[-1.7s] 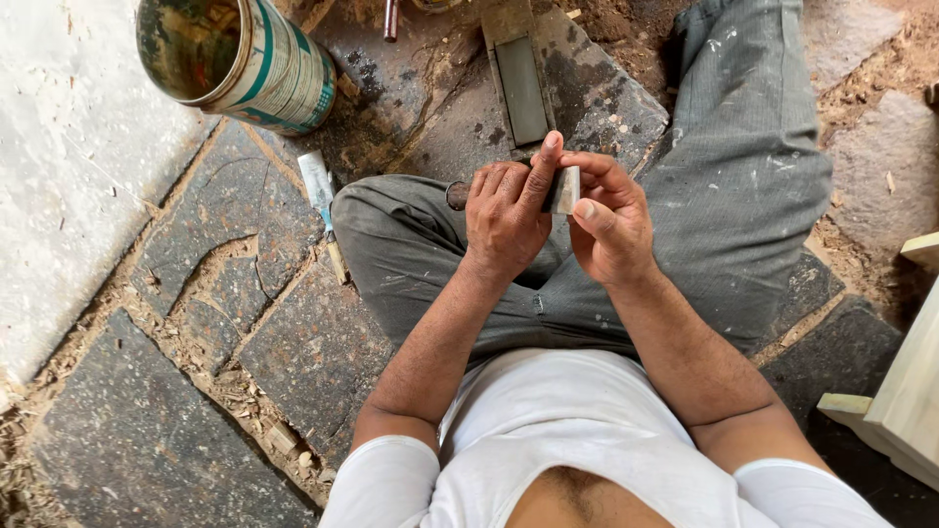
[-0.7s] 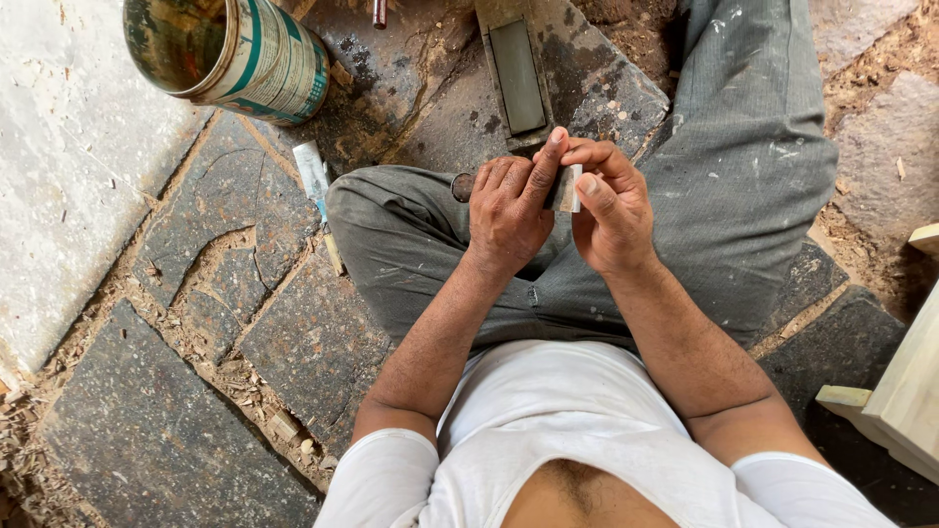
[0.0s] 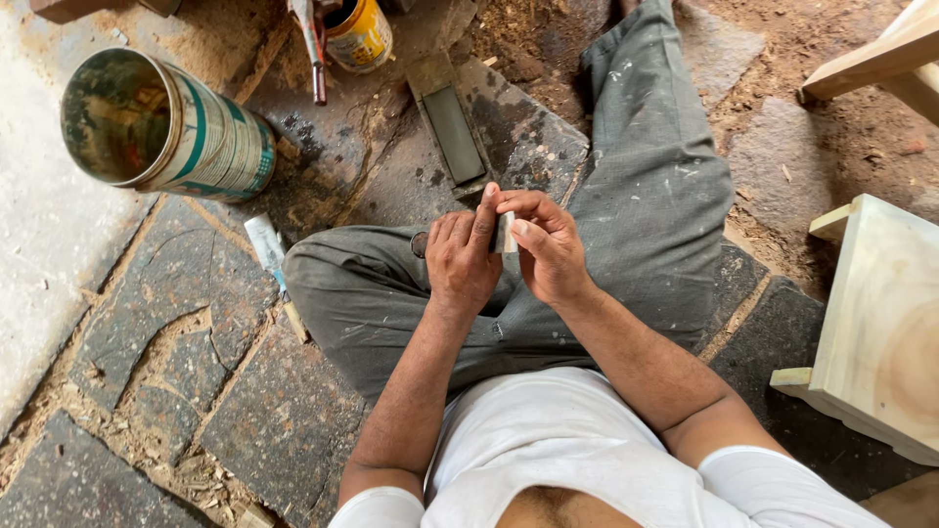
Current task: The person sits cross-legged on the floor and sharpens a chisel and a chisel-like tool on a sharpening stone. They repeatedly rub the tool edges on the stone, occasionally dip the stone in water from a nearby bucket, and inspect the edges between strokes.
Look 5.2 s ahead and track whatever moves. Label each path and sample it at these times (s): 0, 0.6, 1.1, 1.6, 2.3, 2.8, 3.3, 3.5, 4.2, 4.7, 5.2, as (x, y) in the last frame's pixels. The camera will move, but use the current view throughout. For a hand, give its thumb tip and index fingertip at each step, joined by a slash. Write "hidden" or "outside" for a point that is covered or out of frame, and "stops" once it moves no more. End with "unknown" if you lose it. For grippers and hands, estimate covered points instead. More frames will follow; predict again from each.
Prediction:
wide chisel with dark brown handle: (467, 239) (470, 241) (469, 240) (470, 254) (458, 261) (489, 310) (301, 397) (305, 395) (324, 397) (291, 400) (291, 400)
left hand: (491, 224)/(488, 184) (489, 232)/(490, 184) (499, 224)/(492, 183) (504, 235)/(498, 192) (513, 237)/(508, 183) (535, 299)/(543, 271) (292, 355)/(284, 330) (287, 362)/(290, 362) (304, 369)/(301, 377) (322, 325)/(302, 313) (438, 341)/(394, 310)
right hand: (518, 224)/(506, 213) (520, 218)/(506, 211) (523, 235)/(508, 212) (532, 213)/(515, 221) (536, 264)/(525, 204) (522, 290)/(527, 270) (484, 264)/(486, 256) (466, 282)/(449, 254) (473, 282)/(447, 265) (713, 213)/(740, 174) (645, 342)/(672, 293)

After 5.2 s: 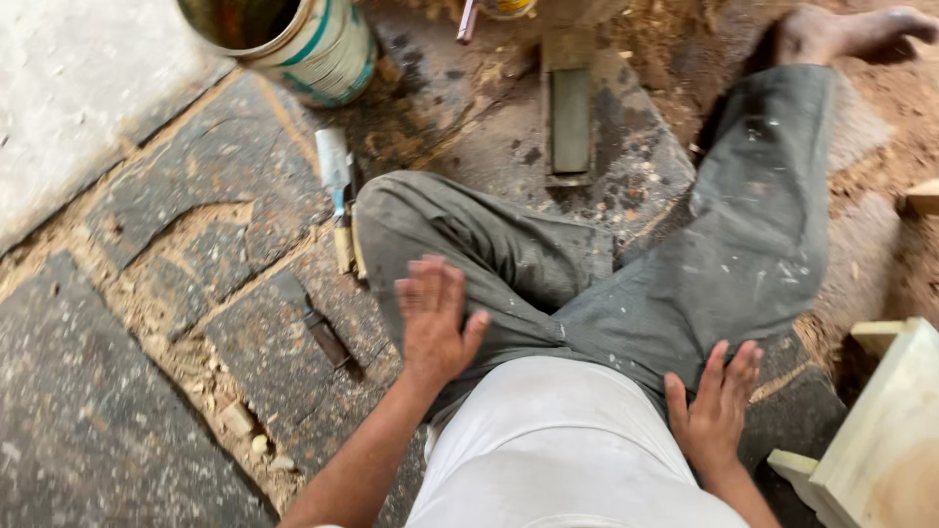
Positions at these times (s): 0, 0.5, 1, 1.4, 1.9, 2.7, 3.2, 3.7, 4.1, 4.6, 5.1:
narrow chisel with light wooden handle: (355, 227) (355, 227) (355, 227) (358, 207) (297, 204) (592, 206) (586, 193) (580, 229) (579, 220) (578, 166) (578, 151)
left hand: (479, 315)/(447, 271) (442, 284)/(459, 311) (377, 207)/(393, 207) (367, 184)/(349, 186) (286, 183)/(292, 192) (581, 234)/(597, 192) (578, 225)/(592, 183) (573, 235)/(588, 196) (572, 230)/(585, 188) (569, 210)/(584, 167) (570, 207)/(586, 166)
right hand: (670, 382)/(718, 348) (729, 316)/(728, 353) (710, 283)/(739, 313) (724, 243)/(726, 243) (559, 269)/(564, 267) (599, 270)/(610, 232) (589, 254)/(601, 210) (580, 261)/(591, 215) (578, 258)/(592, 213) (577, 236)/(593, 192) (582, 236)/(594, 191)

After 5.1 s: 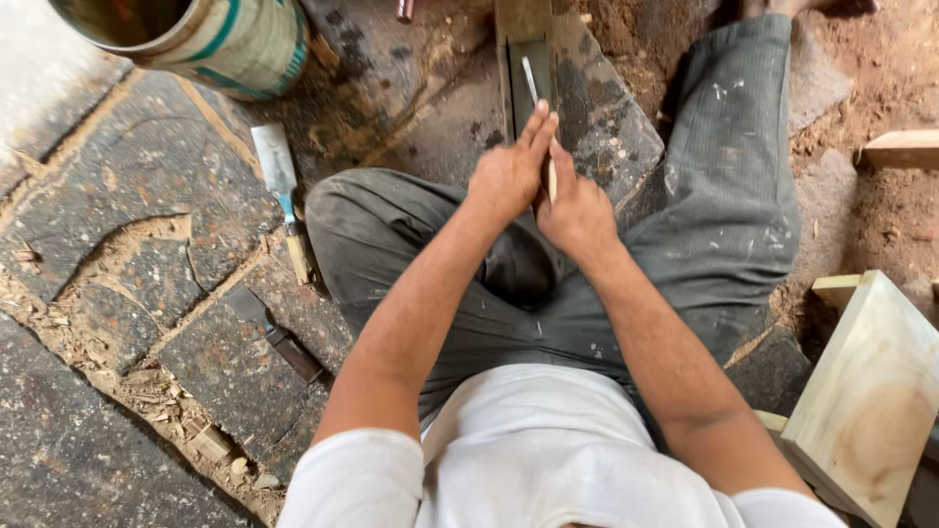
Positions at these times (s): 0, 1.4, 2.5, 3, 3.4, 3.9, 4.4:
narrow chisel with light wooden handle: (543, 128) (549, 207) (588, 165) (568, 148) (566, 164) (572, 169) (555, 111)
left hand: (539, 187)/(552, 142) (525, 214)/(549, 164) (595, 192)/(604, 143) (571, 173)/(581, 125) (571, 182)/(574, 129) (572, 178)/(573, 134) (557, 148)/(561, 102)
right hand: (553, 218)/(562, 169) (556, 240)/(560, 193) (610, 220)/(609, 186) (587, 205)/(587, 176) (580, 207)/(578, 168) (576, 199)/(581, 160) (561, 186)/(568, 148)

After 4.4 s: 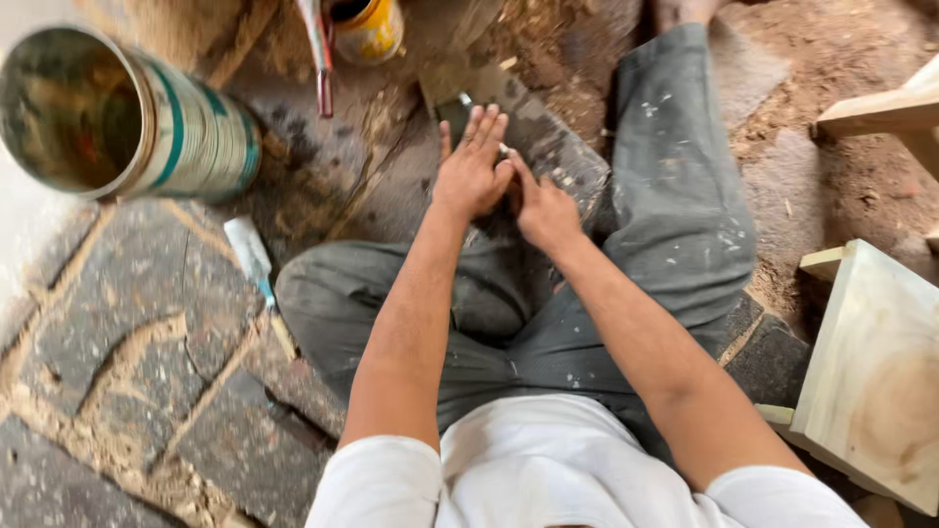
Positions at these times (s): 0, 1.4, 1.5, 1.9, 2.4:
narrow chisel with light wooden handle: (502, 148) (481, 133) (462, 186) (399, 229) (411, 305)
left hand: (511, 182)/(505, 139) (474, 142)/(432, 110) (461, 159)/(437, 133) (417, 287)/(393, 263) (406, 334)/(391, 297)
right hand: (525, 214)/(523, 179) (498, 173)/(494, 154) (488, 203)/(473, 202) (428, 262)/(412, 223) (464, 312)/(450, 285)

